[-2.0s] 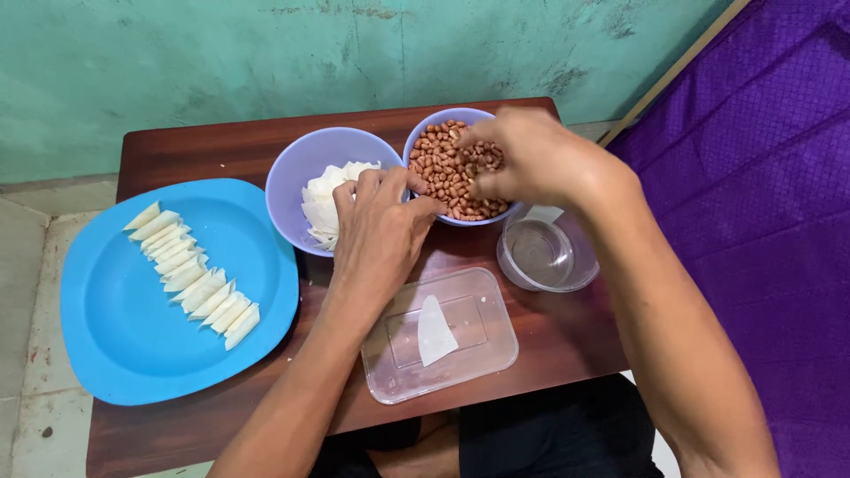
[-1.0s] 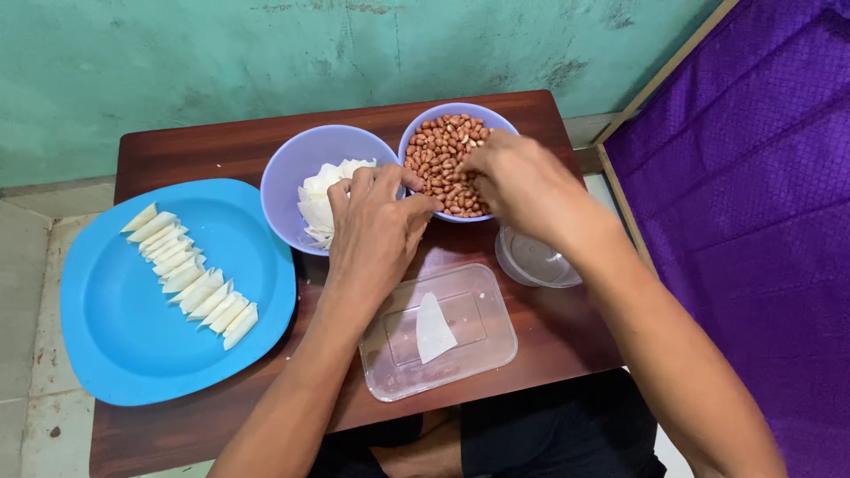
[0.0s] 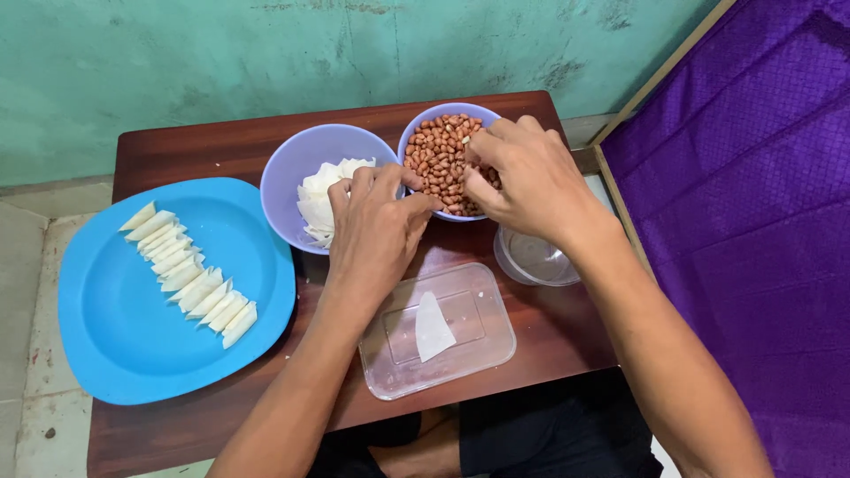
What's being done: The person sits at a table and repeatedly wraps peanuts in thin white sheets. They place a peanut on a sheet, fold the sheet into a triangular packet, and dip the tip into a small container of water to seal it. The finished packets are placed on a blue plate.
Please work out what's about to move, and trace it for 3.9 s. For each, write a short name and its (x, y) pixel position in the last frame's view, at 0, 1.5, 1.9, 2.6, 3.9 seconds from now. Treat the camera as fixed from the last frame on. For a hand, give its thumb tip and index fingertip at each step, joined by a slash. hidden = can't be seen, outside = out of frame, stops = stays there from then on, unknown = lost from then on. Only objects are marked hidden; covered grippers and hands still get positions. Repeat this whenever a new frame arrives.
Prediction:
tapered white wrapper sheet: (432, 329) (433, 328) (452, 342) (446, 360) (428, 321)
left hand: (426, 215)/(435, 213) (438, 375)/(434, 341) (443, 343)/(442, 344) (450, 353)/(456, 350) (421, 359)/(419, 341)
right hand: (469, 176)/(479, 169) (451, 339)/(440, 331) (473, 333)/(465, 321) (464, 345)/(463, 329) (454, 335)/(444, 327)

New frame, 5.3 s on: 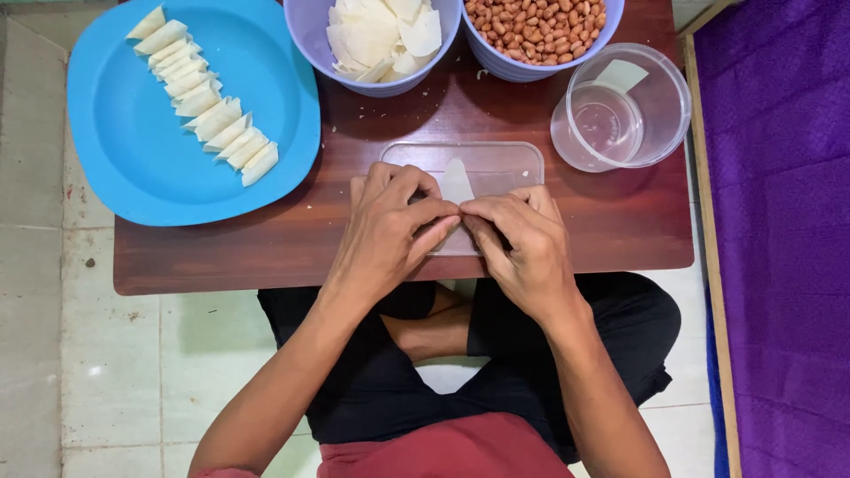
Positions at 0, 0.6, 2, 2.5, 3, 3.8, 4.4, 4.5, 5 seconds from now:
tapered white wrapper sheet: (456, 190) (456, 190) (452, 187) (451, 184) (447, 186) (475, 200) (470, 197) (468, 201) (467, 215)
left hand: (454, 220)/(451, 219) (452, 219)/(453, 209) (453, 208)/(447, 206) (450, 204)/(445, 203) (449, 199)/(446, 189) (475, 212)/(469, 202) (479, 206)/(465, 198) (480, 209)/(460, 198) (490, 230)/(464, 203)
right hand: (468, 216)/(460, 209) (468, 208)/(464, 207) (464, 204)/(462, 201) (461, 201)/(461, 199) (457, 196)/(458, 192) (483, 202)/(475, 204) (485, 199)/(475, 207) (483, 201)/(470, 209) (478, 209)/(459, 224)

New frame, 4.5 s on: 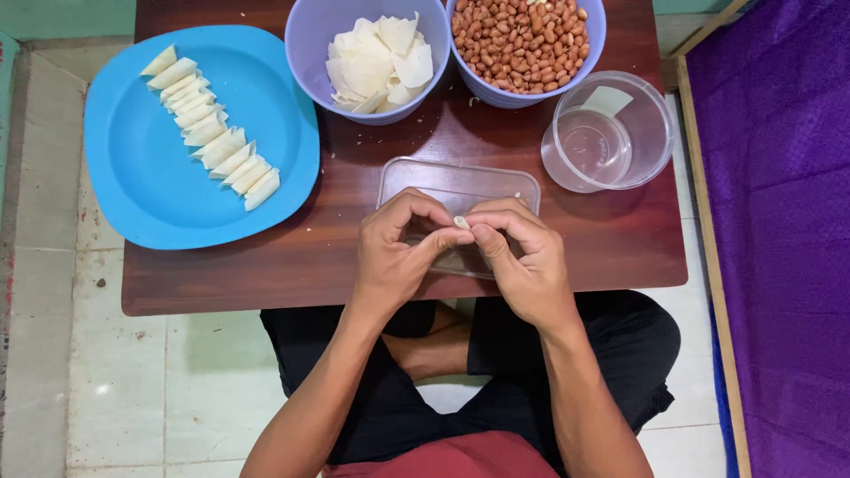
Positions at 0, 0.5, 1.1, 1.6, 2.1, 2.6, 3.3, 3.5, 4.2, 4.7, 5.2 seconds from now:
tapered white wrapper sheet: (461, 223) (459, 236) (456, 219) (459, 214) (500, 209) (509, 162) (503, 171) (507, 172) (508, 174) (512, 184) (519, 191)
left hand: (472, 231)/(453, 220) (481, 251)/(457, 226) (458, 219)/(456, 209) (465, 225)/(465, 209) (506, 218)/(504, 204) (517, 172)/(512, 164) (506, 184)/(506, 169) (509, 185)/(511, 168) (509, 188)/(511, 170) (513, 198)/(517, 183) (525, 201)/(521, 186)
right hand: (475, 223)/(463, 230) (470, 231)/(452, 245) (459, 239)/(467, 210) (480, 217)/(469, 216) (558, 207)/(535, 209) (634, 144)/(598, 171) (569, 217)/(522, 177) (558, 215)/(524, 178) (536, 208)/(531, 172) (541, 194)/(543, 168) (536, 203)/(538, 195)

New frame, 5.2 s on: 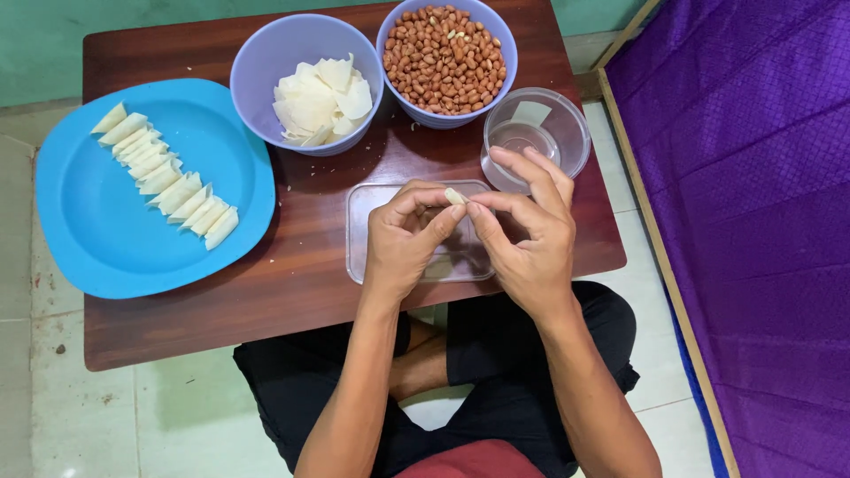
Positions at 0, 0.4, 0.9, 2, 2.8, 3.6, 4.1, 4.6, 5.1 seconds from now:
tapered white wrapper sheet: (456, 198) (459, 204) (464, 232) (408, 250) hidden (133, 136) stops
left hand: (463, 206)/(458, 194) (473, 214)/(461, 202) (483, 252)/(455, 207) (412, 260)/(409, 246) (115, 213)/(116, 206) (118, 149)/(108, 145) (190, 125)/(188, 121) (310, 122)/(305, 108) (315, 137)/(302, 108)
right hand: (471, 206)/(471, 199) (478, 212)/(470, 206) (476, 240)/(462, 233) (427, 250)/(425, 244) (176, 192)/(166, 182) (128, 136)/(123, 132) (244, 118)/(259, 116) (351, 138)/(326, 106) (359, 140)/(337, 116)

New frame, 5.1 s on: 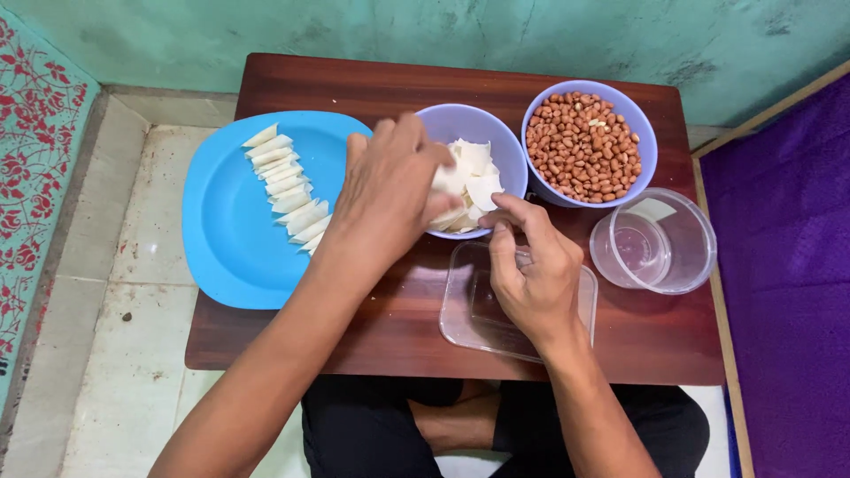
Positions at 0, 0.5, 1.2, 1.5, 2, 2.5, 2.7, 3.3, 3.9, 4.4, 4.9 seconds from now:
thin white wrapper sheet: (452, 175) (463, 183) (486, 183) (473, 186) hidden hidden hidden hidden hidden hidden hidden
small squarish white wrapper sheet: hidden hidden hidden hidden hidden (448, 157) (474, 143) (482, 188) (536, 298) (529, 316) (532, 310)
left hand: (450, 201)/(445, 172) (445, 180)/(455, 182) (406, 149)/(433, 136) (440, 189)/(449, 150) (406, 131)/(418, 116) (441, 180)/(442, 147) (442, 184)/(445, 154) (473, 211)/(471, 156) (536, 291)/(546, 290) (543, 317)/(546, 311) (528, 307)/(535, 301)
right hand: (505, 222)/(493, 198) (485, 200)/(502, 154) (513, 172)/(499, 155) (486, 174)/(486, 149) (429, 206)/(431, 197) (453, 170)/(457, 172) (474, 151)/(467, 156) (486, 197)/(485, 187) (538, 305)/(550, 271) (542, 315)/(544, 299) (549, 315)/(558, 291)

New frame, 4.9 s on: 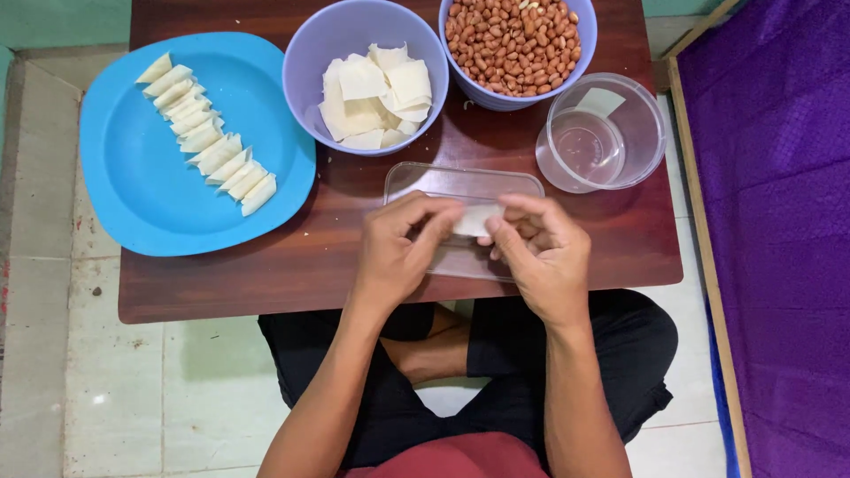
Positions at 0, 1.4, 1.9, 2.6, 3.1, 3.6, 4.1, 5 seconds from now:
small squarish white wrapper sheet: (477, 220) (460, 223) stops
left hand: (460, 212)/(468, 204) (409, 142)/(417, 117) outside (458, 28)/(471, 17) (458, 27)/(471, 14) (461, 24)/(471, 18) (466, 24)/(472, 15) (462, 14)/(471, 5)
right hand: (493, 223)/(502, 197) (482, 227)/(470, 221) (473, 68)/(465, 33) (496, 62)/(488, 52) (494, 65)/(483, 54) (519, 23)/(510, 19) (511, 73)/(505, 62) (518, 41)/(514, 31)

